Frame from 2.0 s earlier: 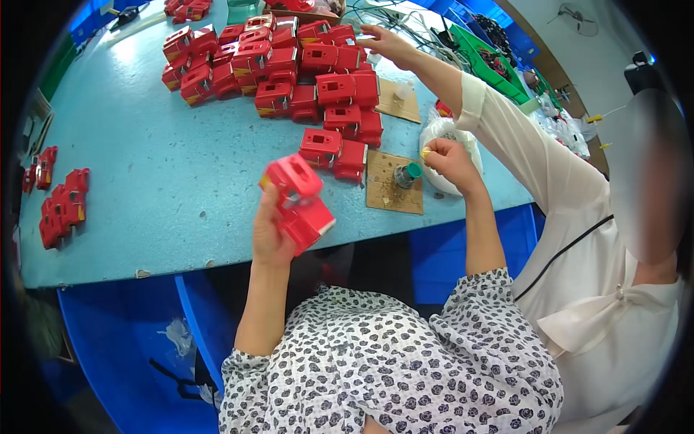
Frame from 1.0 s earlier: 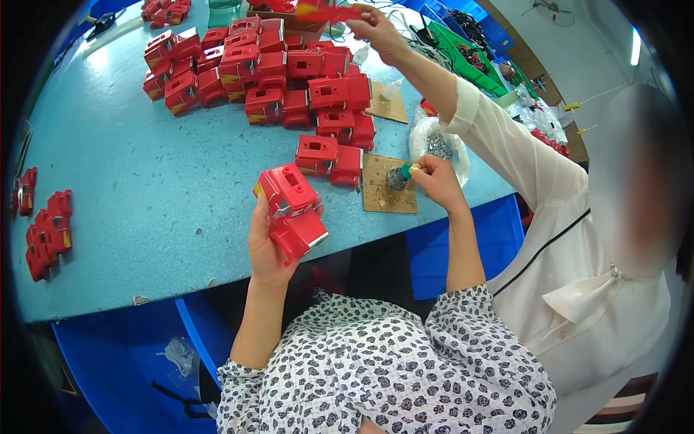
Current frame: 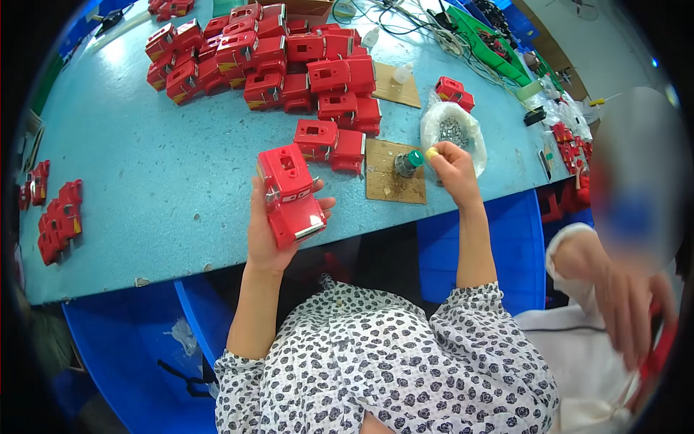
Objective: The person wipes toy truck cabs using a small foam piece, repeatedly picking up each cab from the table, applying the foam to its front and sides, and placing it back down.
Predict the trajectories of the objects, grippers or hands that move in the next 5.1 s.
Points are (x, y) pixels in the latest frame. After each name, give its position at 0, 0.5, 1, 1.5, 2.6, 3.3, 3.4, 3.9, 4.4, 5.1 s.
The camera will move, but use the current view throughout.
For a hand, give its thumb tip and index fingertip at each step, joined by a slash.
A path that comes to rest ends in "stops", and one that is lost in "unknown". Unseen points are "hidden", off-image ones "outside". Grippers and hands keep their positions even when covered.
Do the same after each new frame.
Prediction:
red toy truck cab: (291, 195) (345, 210) (360, 212) (341, 212) (346, 197) (347, 196) (347, 197) (356, 197) (358, 204) (361, 204)
left hand: (251, 181)/(300, 167) (320, 195)/(350, 185) (349, 202)/(363, 192) (323, 202)/(347, 194) (319, 187)/(354, 177) (321, 185)/(356, 178) (321, 186)/(356, 178) (331, 186)/(366, 178) (332, 193)/(369, 189) (336, 194)/(373, 189)
right hand: (428, 156)/(428, 159) (380, 244)/(373, 230) (377, 256)/(371, 244) (361, 253)/(353, 242) (452, 149)/(451, 145) (460, 150)/(455, 147) (463, 147)/(458, 144) (434, 187)/(426, 180) (398, 214)/(389, 206) (395, 210)/(387, 213)

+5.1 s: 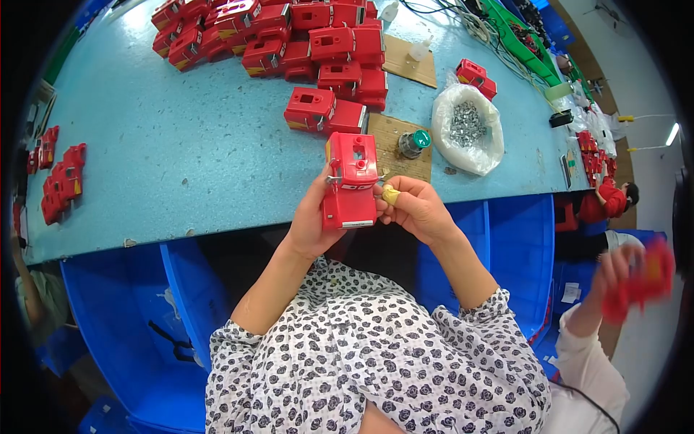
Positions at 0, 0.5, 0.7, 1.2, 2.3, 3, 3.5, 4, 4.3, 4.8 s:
red toy truck cab: (350, 180) (346, 179) (343, 178) (331, 180) (279, 211) (290, 214) (297, 216) (308, 211) (324, 195) (380, 118)
left hand: (322, 167)/(365, 166) (317, 163)/(363, 159) (314, 162)/(360, 162) (304, 167)/(348, 164) (246, 200)/(279, 181) unknown
right hand: (389, 192)/(381, 194) (444, 154)/(441, 155) (438, 140)/(440, 142) (432, 140)/(435, 141) (318, 231)/(313, 230) (321, 226)/(312, 220) (338, 232)/(332, 222) (344, 236)/(342, 226) (371, 230)/(366, 218) (525, 142)/(544, 118)

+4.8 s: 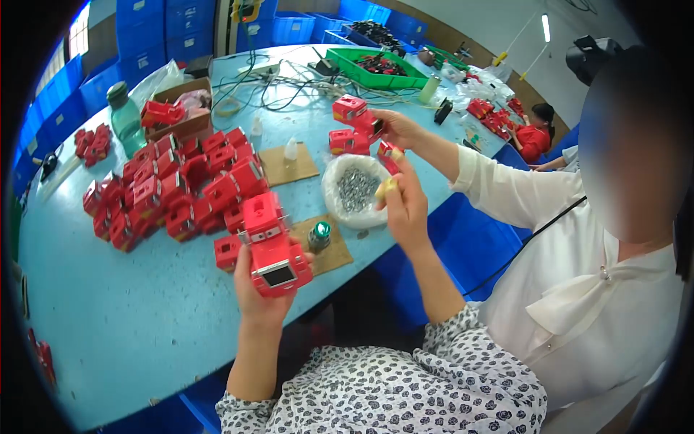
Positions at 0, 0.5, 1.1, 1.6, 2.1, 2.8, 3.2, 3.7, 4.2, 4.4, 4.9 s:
red toy truck cab: (272, 246) (223, 231) (228, 237) (248, 255) (231, 326) (218, 340) (208, 333) (192, 332) (200, 330) stops
left hand: (245, 240)/(279, 228) (197, 233)/(233, 220) (200, 233)/(230, 217) (222, 252)/(252, 237) (207, 330)/(221, 309) (198, 342)/(210, 327) (188, 333)/(195, 311) (177, 335)/(180, 319) (183, 332)/(189, 316) stops
right hand: (389, 185)/(395, 154) (386, 130)/(397, 107) (380, 168)/(380, 152) (306, 257)/(295, 245) (260, 327)/(250, 324) (248, 352)/(240, 345) (238, 339)/(224, 341) (206, 323)/(199, 320) (218, 327)/(205, 325) (215, 321)/(209, 319) (213, 314)/(206, 312)

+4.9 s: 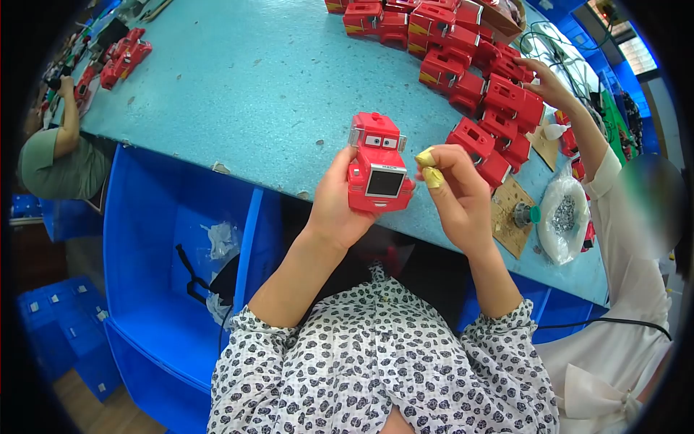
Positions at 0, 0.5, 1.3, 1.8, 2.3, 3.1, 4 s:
red toy truck cab: (377, 164) (385, 163) (411, 164) (247, 22) (185, 52) stops
red toy truck cab: (514, 102) (514, 102) (514, 102) (514, 102) (514, 102) (447, 82) (391, 157)
left hand: (354, 150)/(386, 145) (363, 151)/(393, 144) (374, 140)/(413, 138) (245, 15)/(220, 13) (410, 20)/outside (441, 102)/(455, 48) (356, 119)/(396, 101)
right hand: (427, 172)/(419, 162) (389, 202)/(389, 179) (450, 205)/(433, 199) (561, 197)/(556, 200) (566, 212)/(566, 207) (575, 223)/(572, 219) (532, 182)/(527, 171)

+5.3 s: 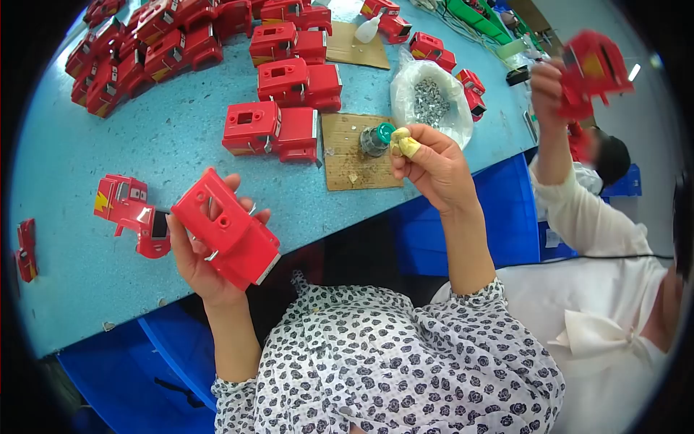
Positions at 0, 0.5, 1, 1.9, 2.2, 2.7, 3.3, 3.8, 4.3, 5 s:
red toy truck cab: (226, 229) (226, 221) (231, 223) (207, 221) (205, 222) (248, 221) (273, 228) (288, 226) (283, 221) (291, 218)
left hand: (167, 219)/(209, 172) (165, 220)/(211, 177) (165, 223)/(206, 180) (171, 226)/(211, 179) (173, 222)/(219, 177) (221, 212)/(290, 175) (234, 219)/(296, 191) (253, 215)/(309, 187) (246, 202)/(311, 178) (246, 199)/(316, 180)
right hand: (410, 142)/(396, 134) (387, 181)/(379, 178) (334, 171)/(330, 160) (335, 205)/(338, 189) (357, 214)/(350, 202) (335, 211)/(327, 202) (357, 208)/(340, 205) (353, 215)/(343, 216) (383, 190)/(378, 188) (398, 134)/(399, 127)

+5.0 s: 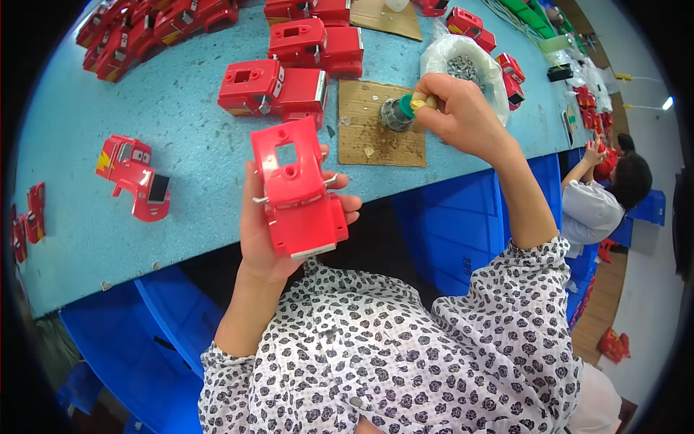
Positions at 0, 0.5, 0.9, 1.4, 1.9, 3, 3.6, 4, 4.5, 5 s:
red toy truck cab: (298, 189) (306, 190) (331, 203) (318, 192) (313, 189) (295, 199) (288, 196) (303, 195) (328, 193) (316, 187)
left hand: (240, 165)/(321, 149) (266, 183)/(313, 160) (302, 194)/(341, 178) (293, 181)/(330, 170) (276, 176)/(318, 158) (260, 189)/(318, 171) (256, 186)/(303, 166) (274, 182)/(325, 168) (288, 181)/(348, 167) (275, 177)/(334, 161)
right hand: (423, 108)/(425, 100) (371, 255)/(355, 240) (357, 261)/(342, 253) (353, 246)/(334, 239) (379, 227)/(361, 193) (470, 93)/(470, 94) (474, 101)/(471, 100) (490, 91)/(482, 89) (421, 154)/(410, 155) (427, 112)/(429, 113)

